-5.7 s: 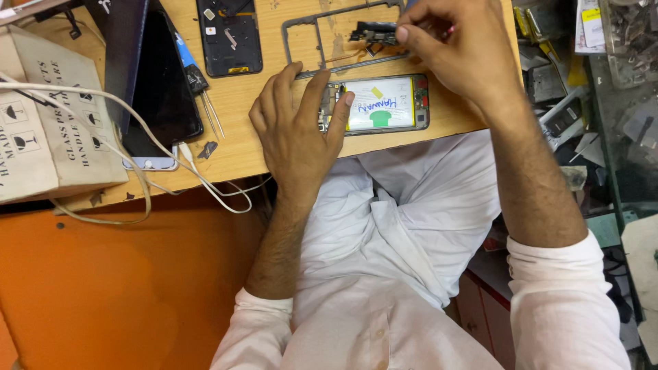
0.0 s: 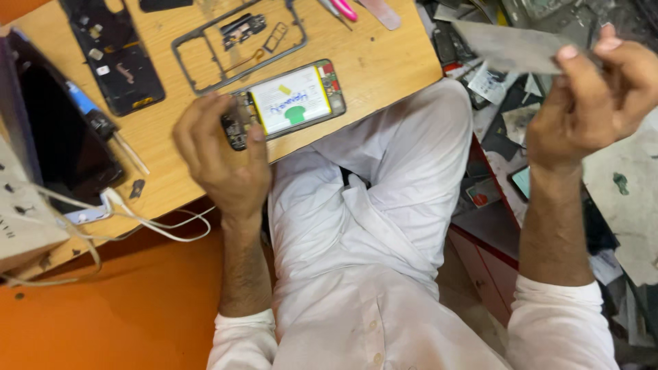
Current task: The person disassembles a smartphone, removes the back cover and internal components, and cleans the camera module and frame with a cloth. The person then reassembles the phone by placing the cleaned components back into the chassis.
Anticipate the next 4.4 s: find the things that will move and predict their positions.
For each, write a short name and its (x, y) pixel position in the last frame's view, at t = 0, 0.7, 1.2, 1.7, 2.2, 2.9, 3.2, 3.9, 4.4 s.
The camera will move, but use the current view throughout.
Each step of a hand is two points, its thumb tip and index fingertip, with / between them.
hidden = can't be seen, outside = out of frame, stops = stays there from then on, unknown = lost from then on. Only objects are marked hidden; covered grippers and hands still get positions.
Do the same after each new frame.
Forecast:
gray phone back cover: (514, 47) (282, 127) (256, 159) (423, 169) (473, 208) (531, 253) (533, 231) (529, 205) (536, 199)
blue cleaning cloth: hidden (239, 14) (239, 14) (578, 209) (515, 228) (555, 245) (496, 245) (515, 213) (485, 198)
left hand: (263, 124)/(225, 102) (249, 190)/(211, 120) (168, 206)/(178, 127) (371, 137)/(435, 101) (507, 186)/(548, 202) (545, 208)/(575, 223) (532, 194)/(568, 207) (525, 156)/(573, 167) (530, 156)/(577, 168)
right hand: (561, 61)/(559, 54) (347, 138)/(351, 98) unknown

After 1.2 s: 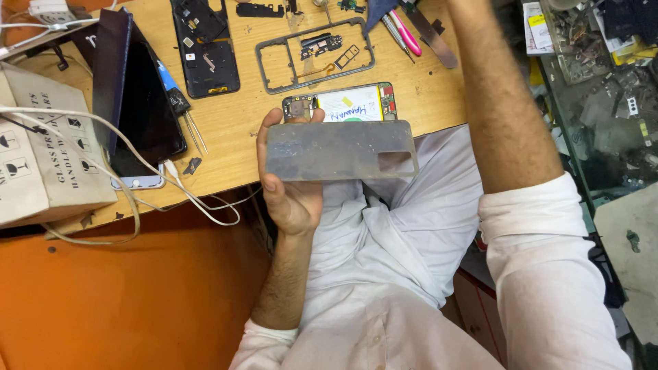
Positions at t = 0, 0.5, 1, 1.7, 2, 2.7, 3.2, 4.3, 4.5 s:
gray phone back cover: (341, 151) (484, 189) (517, 234) (557, 290) (561, 269) (562, 243) (571, 237) (468, 168) (489, 121)
blue cleaning cloth: (379, 11) outside (552, 267) (592, 291) (530, 281) (557, 251) (527, 231) (501, 138) (452, 175)
left hand: (268, 178)/(274, 108) (454, 150)/(515, 128) (557, 223)/(595, 246) (592, 251)/(617, 272) (579, 235)/(612, 255) (582, 196)/(627, 216) (590, 197)/(634, 217) (490, 147)/(540, 139) (538, 99)/(587, 83)

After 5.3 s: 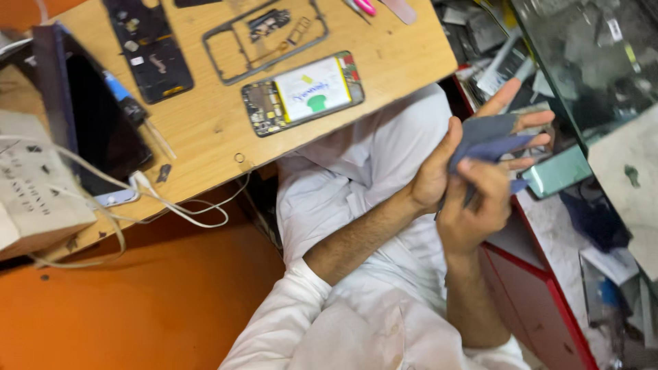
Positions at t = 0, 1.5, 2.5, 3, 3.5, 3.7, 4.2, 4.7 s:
gray phone back cover: (477, 144) outside stops
blue cleaning cloth: (493, 164) outside (362, 200) (365, 202) (400, 184) (445, 151) (514, 111) (277, 148)
small black camera lens module: hidden hidden hidden hidden hidden (618, 83) (506, 136) (359, 121)
left hand: (445, 119)/(504, 89) (231, 97)/(211, 83) (336, 182)/(351, 176) (341, 183)/(355, 176) (388, 169)/(392, 158) (440, 152)/(439, 131) (484, 158)/(497, 121) (247, 158)/(238, 123)
right hand: (458, 169)/(467, 169) outside unknown

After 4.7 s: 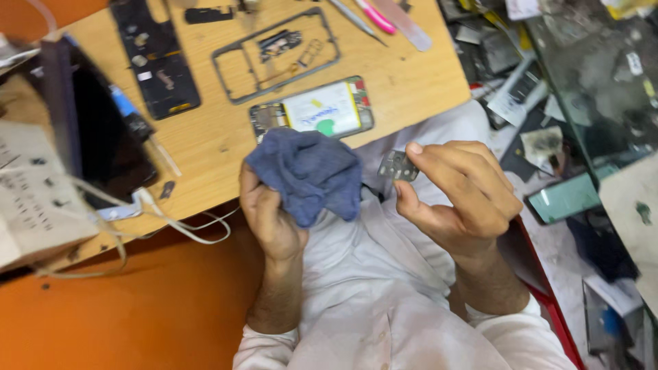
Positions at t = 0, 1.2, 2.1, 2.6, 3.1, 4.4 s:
blue cleaning cloth: (306, 175) (208, 230) (251, 218) (266, 209) (253, 216) (281, 217)
small black camera lens module: (399, 166) (232, 274) hidden hidden (316, 178) (288, 207)
left hand: (275, 181)/(272, 145) (159, 262)/(173, 226) (277, 230)/(258, 219) (286, 207)/(264, 194) (217, 209)/(222, 197) (287, 223)/(286, 197)
right hand: (395, 171)/(418, 146) (231, 284)/(217, 248) (300, 229)/(294, 218) (309, 211)/(304, 196) (329, 179)/(324, 164) (285, 221)/(283, 195)

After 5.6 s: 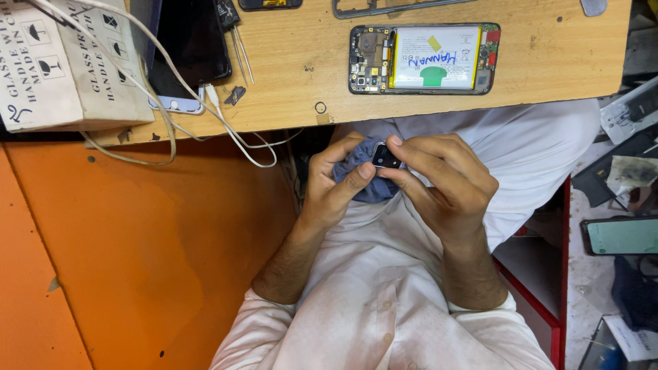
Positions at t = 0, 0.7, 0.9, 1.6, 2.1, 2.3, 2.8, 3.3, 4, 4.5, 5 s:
blue cleaning cloth: (362, 173) (360, 173) (360, 150) (370, 164) (374, 165) (383, 170) (362, 142) (314, 104) (412, 129) (426, 126) (430, 134)
small black camera lens module: (387, 157) (389, 157) (397, 147) (382, 166) (390, 164) (394, 166) (438, 179) (465, 322) (441, 178) stops
left hand: (372, 169)/(377, 155) (373, 164)/(378, 155) (359, 157)/(358, 133) (372, 173)/(371, 158) (377, 164)/(375, 147) (375, 158)/(375, 148) (322, 144)/(330, 118) (285, 91)/(287, 76) (409, 189)/(401, 144) (424, 167)/(433, 164) (423, 169)/(431, 169)
right hand: (375, 174)/(396, 140) (372, 174)/(402, 142) (377, 161)/(411, 133) (382, 171)/(400, 151) (381, 174)/(404, 152) (380, 184)/(405, 153) (448, 209)/(460, 154) (487, 352)/(517, 320) (451, 211)/(473, 165) (432, 196)/(452, 166) (428, 191)/(464, 168)

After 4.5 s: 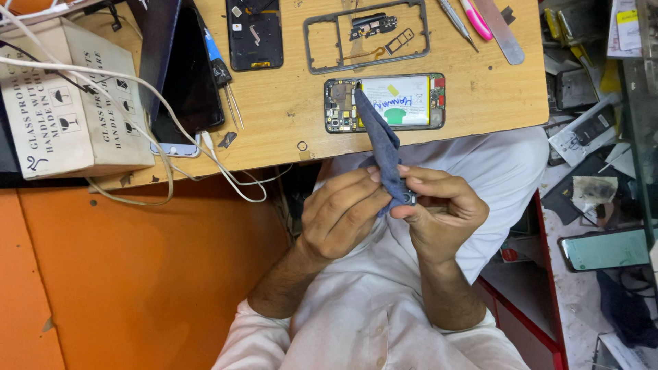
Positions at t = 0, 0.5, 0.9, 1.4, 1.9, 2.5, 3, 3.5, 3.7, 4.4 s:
blue cleaning cloth: (385, 154) (389, 160) (333, 163) (258, 96) (258, 77) stops
small black camera lens module: (410, 193) (409, 195) (479, 120) (440, 53) stops
gray hollow phone frame: (366, 36) (366, 36) (366, 36) (366, 36) (366, 36) (366, 36) (366, 36) (366, 36) (370, 41) (412, 30)
left hand: (385, 187)/(388, 183) (384, 189)/(387, 187) (327, 169)/(305, 167) (287, 120)/(252, 88) (453, 321)/(462, 308) (469, 367)/(481, 366) (420, 260)/(425, 262) (295, 100)/(294, 95) (295, 100)/(294, 94) (290, 99)/(286, 90)
right hand: (397, 212)/(412, 185) (394, 209)/(423, 186) (479, 124)/(522, 105) (469, 32)/(469, 22) (449, 64)/(442, 58) (461, 60)/(458, 57) (474, 53)/(468, 48) (393, 80)/(396, 63) (389, 68)/(396, 56) (456, 71)/(458, 61)

